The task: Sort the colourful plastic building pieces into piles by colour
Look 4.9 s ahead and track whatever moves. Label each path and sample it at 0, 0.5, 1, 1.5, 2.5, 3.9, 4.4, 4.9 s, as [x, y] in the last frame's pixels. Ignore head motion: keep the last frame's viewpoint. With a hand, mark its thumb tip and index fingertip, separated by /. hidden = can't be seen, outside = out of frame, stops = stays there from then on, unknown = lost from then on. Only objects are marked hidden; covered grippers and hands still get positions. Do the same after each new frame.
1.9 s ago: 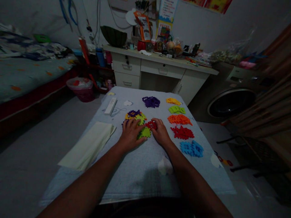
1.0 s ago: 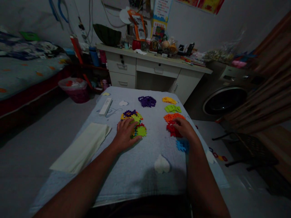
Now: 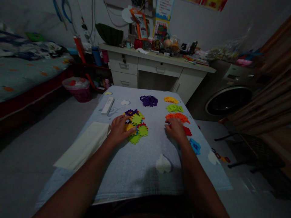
lime green gear piece: [143, 130] [143, 131] [150, 123] [166, 109] hidden hidden hidden hidden
lime green gear piece: [136, 119] [136, 119] [136, 119] [136, 119] [136, 119] [176, 100] hidden hidden
left hand: [134, 128]/[130, 118] [136, 143]/[132, 121] [141, 139]/[136, 121] [142, 142]/[138, 121] [143, 139]/[137, 118] [142, 142]/[136, 119] [142, 140]/[136, 119] [141, 135]/[134, 117]
right hand: [166, 126]/[165, 124] [143, 137]/[142, 127] [152, 124]/[150, 127] [169, 109]/[167, 107] [157, 107]/[156, 107] [177, 101]/[177, 100] unknown

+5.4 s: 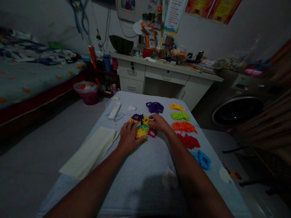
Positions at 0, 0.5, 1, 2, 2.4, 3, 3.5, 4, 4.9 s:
yellow square frame piece: [146, 121] [146, 118] [173, 105] hidden hidden hidden hidden hidden hidden
red square frame piece: [152, 132] [152, 132] [152, 132] [152, 132] [151, 132] [169, 129] [191, 139] [191, 138] hidden
left hand: [144, 136]/[139, 123] [139, 129]/[136, 122] [139, 129]/[136, 122] [141, 131]/[137, 122] [147, 142]/[139, 123] [145, 144]/[141, 125] [144, 138]/[140, 125] [143, 135]/[140, 124] [136, 132]/[138, 126]
right hand: [149, 124]/[148, 120] [150, 119]/[148, 119] [176, 104]/[176, 102] [163, 109]/[162, 108] [155, 133]/[153, 130] [173, 128]/[169, 128] [193, 138]/[190, 138] [191, 134]/[186, 131] [145, 139]/[143, 136]

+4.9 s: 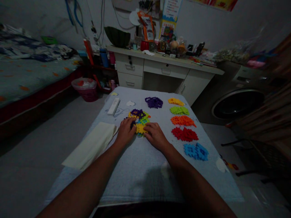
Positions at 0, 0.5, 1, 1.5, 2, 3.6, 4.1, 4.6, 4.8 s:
yellow gear piece: [141, 128] [158, 127] [177, 131] [176, 134] [174, 134] [178, 101] hidden hidden hidden
left hand: [135, 126]/[137, 121] [135, 127]/[137, 121] [136, 127]/[137, 121] [135, 125]/[136, 121] [135, 126]/[136, 121] [145, 137]/[140, 120] [144, 131]/[135, 115] [144, 132]/[135, 115] [144, 133]/[136, 115]
right hand: [144, 134]/[142, 130] [161, 125]/[158, 123] [180, 127]/[178, 129] [180, 129]/[178, 130] [176, 135]/[176, 131] [176, 99]/[176, 98] [139, 111]/[137, 107] [143, 118]/[140, 115] [148, 123]/[144, 115]

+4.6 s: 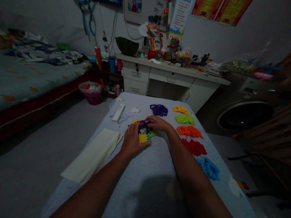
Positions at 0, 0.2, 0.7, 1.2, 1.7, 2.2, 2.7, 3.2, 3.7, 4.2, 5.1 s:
purple frame piece: [145, 124] [147, 125] [146, 127] [151, 120] [163, 117] [164, 116] [163, 115] [161, 115] [161, 115] hidden hidden
lime green toothed piece: hidden hidden hidden [151, 130] [151, 130] [151, 130] [151, 130] [151, 130] [151, 130] [151, 130] [191, 115]
left hand: [149, 142]/[141, 123] [149, 143]/[142, 124] [149, 144]/[143, 124] [148, 144]/[143, 124] [148, 144]/[143, 125] [148, 144]/[143, 125] [149, 146]/[143, 126] [148, 150]/[143, 127] [150, 146]/[143, 126] [145, 138]/[141, 125] [145, 139]/[141, 125]
right hand: [149, 126]/[145, 123] [152, 132]/[149, 123] [150, 133]/[146, 123] [150, 120]/[147, 120] [164, 114]/[165, 115] [166, 119]/[165, 115] [165, 118]/[165, 113] [163, 118]/[160, 117] [161, 119]/[159, 117] [152, 129]/[152, 126] [191, 114]/[192, 112]

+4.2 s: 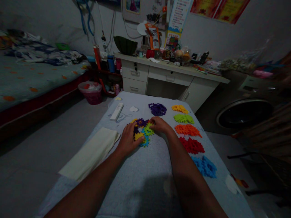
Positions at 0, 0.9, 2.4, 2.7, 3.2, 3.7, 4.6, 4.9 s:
lime green toothed piece: [149, 128] [189, 113] hidden hidden hidden hidden hidden hidden
lime green toothed piece: hidden [150, 131] [149, 130] [150, 127] [177, 115] [185, 116] hidden hidden
left hand: [143, 136]/[138, 123] [142, 137]/[138, 123] [142, 137]/[139, 123] [142, 137]/[139, 123] [142, 137]/[138, 124] [143, 138]/[139, 124] [144, 148]/[140, 124] [144, 146]/[140, 125]
right hand: [151, 127]/[150, 124] [190, 112]/[190, 110] [150, 136]/[148, 128] [153, 132]/[150, 130] [180, 112]/[178, 114] [190, 113]/[188, 112] [153, 128]/[151, 125] [159, 125]/[158, 125]

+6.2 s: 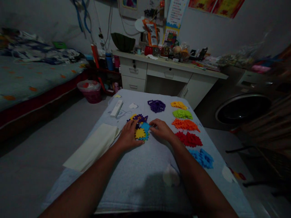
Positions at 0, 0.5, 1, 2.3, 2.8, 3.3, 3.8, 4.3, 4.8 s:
yellow gear piece: [140, 133] [140, 134] [155, 116] [174, 104] hidden hidden hidden hidden hidden
light blue square piece: [145, 127] [145, 127] [145, 127] [145, 127] [146, 123] [150, 123] [175, 132] [196, 155] [193, 158]
left hand: [142, 141]/[139, 120] [141, 141]/[139, 120] [143, 137]/[139, 120] stops
right hand: [150, 129]/[149, 126] [142, 139]/[140, 130] [159, 114]/[159, 120] [176, 102]/[175, 100] [151, 123]/[151, 122] [155, 122]/[155, 120] [180, 129]/[175, 127] [195, 151]/[189, 148] [193, 155]/[188, 153]

